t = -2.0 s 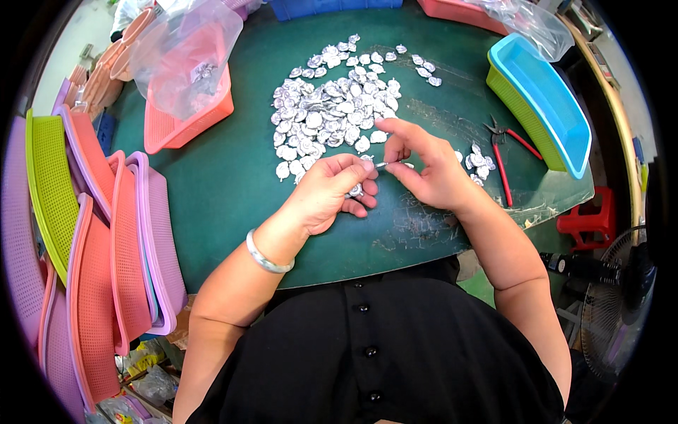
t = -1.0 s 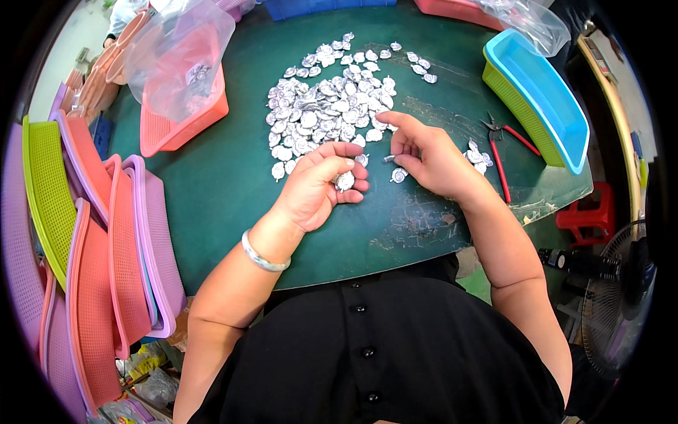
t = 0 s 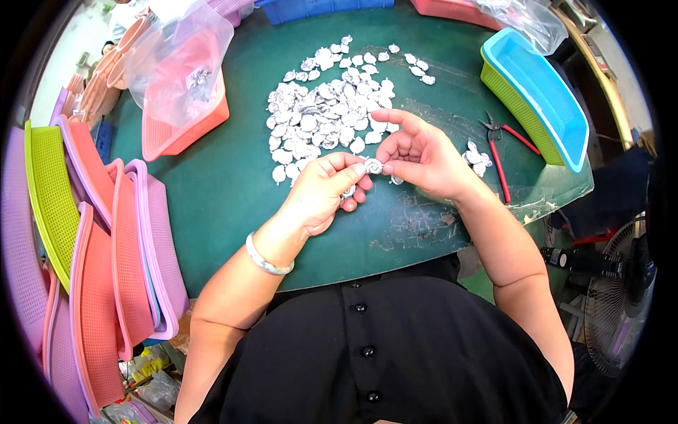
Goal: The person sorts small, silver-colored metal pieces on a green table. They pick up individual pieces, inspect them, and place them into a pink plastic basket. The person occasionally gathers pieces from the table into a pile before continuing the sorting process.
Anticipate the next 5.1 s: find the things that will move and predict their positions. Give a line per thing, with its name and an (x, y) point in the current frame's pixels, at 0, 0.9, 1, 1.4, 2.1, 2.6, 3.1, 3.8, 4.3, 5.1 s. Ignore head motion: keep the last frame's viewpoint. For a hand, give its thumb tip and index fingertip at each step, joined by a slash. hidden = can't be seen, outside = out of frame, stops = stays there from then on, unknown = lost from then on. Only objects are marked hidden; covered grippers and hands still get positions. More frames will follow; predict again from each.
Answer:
silver rose-shaped metal piece: (397, 179) (397, 179) (397, 179) (397, 179) (385, 170) (369, 174) (368, 177) (355, 178) hidden hidden
silver rose-shaped metal piece: (373, 138) (373, 138) (373, 138) (373, 138) (373, 138) (373, 138) (380, 159) (382, 158) (369, 167) hidden
left hand: (363, 164)/(367, 168) (357, 176)/(368, 164) (352, 174)/(363, 162) (348, 168)/(359, 158) (364, 173)/(373, 176) (360, 166)/(365, 172) (358, 164)/(364, 173) (353, 162)/(363, 167) (360, 164)/(362, 170) (355, 163)/(357, 161)
right hand: (388, 169)/(373, 119) outside outside (398, 114)/(382, 93) (396, 172)/(386, 135) (397, 144)/(378, 113) (395, 166)/(375, 134) (394, 154)/(388, 118) (391, 157)/(381, 124) (386, 163)/(379, 126)

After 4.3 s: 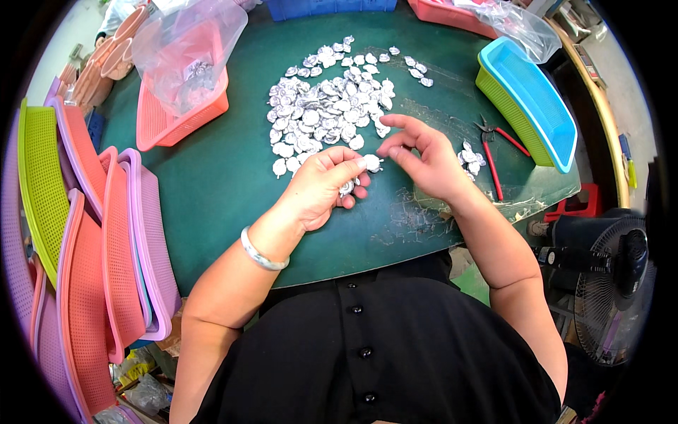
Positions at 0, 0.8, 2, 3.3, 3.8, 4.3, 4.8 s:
silver rose-shaped metal piece: (382, 130) (382, 130) (391, 157) hidden hidden hidden hidden
silver rose-shaped metal piece: hidden hidden hidden (372, 159) (368, 164) (354, 166) hidden
left hand: (362, 160)/(363, 165) (356, 158)/(357, 156) (359, 162)/(364, 160) (352, 159)/(359, 158) (362, 161)/(364, 161) (349, 154)/(351, 156) (358, 159)/(360, 155)
right hand: (391, 154)/(382, 122) (386, 159)/(379, 124) (399, 159)/(393, 127) (388, 159)/(374, 131) (380, 162)/(371, 132) (381, 169)/(369, 137) (386, 158)/(379, 127)

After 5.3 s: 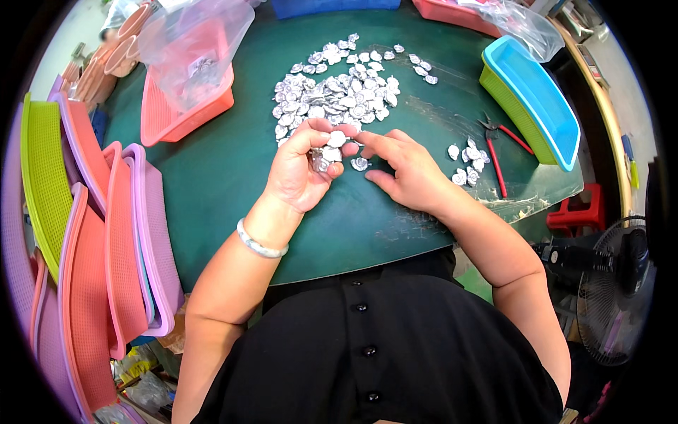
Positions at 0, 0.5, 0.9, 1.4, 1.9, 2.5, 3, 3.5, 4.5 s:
handful of silver metal pieces: (324, 159) (337, 167) (344, 176) (331, 162) (330, 164) (330, 162) (338, 171) (341, 158) (341, 161)
silver rose-shaped metal piece: (359, 163) (371, 158) (368, 158) (342, 145) hidden hidden hidden hidden hidden
silver rose-shaped metal piece: hidden (362, 138) (362, 138) (361, 139) (366, 155) (365, 156) (368, 150) (370, 150) hidden
left hand: (323, 130)/(329, 125) (350, 141)/(351, 141) (359, 149)/(361, 155) (330, 132)/(338, 134) (338, 143)/(337, 135) (334, 135)/(336, 134) (349, 145)/(353, 142) (366, 161)/(362, 153) (341, 135)/(355, 130)
right hand: (373, 174)/(359, 139) (379, 155)/(373, 126) (382, 153)/(372, 127) (375, 146)/(359, 111) (388, 159)/(369, 122) (377, 159)/(361, 128) (380, 146)/(373, 112) (378, 149)/(368, 113) (380, 34)/(374, 22)

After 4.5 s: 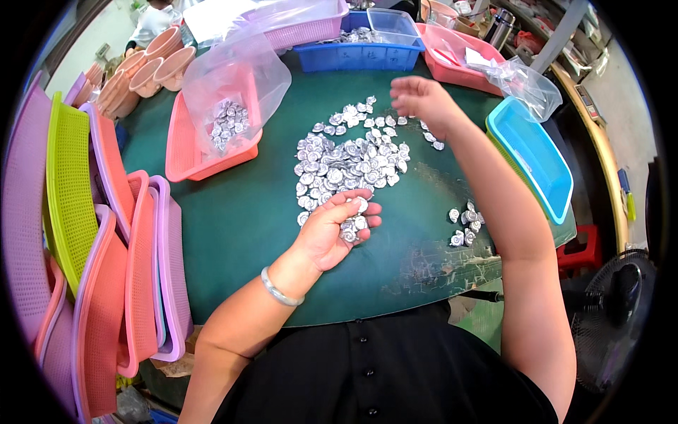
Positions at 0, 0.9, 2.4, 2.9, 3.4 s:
left hand: (356, 197)/(368, 193) (329, 181)/(371, 182) stops
right hand: (396, 100)/(391, 86) (383, 206)/(372, 171) (388, 206)/(373, 183) (379, 215)/(367, 181) (378, 212)/(366, 190)

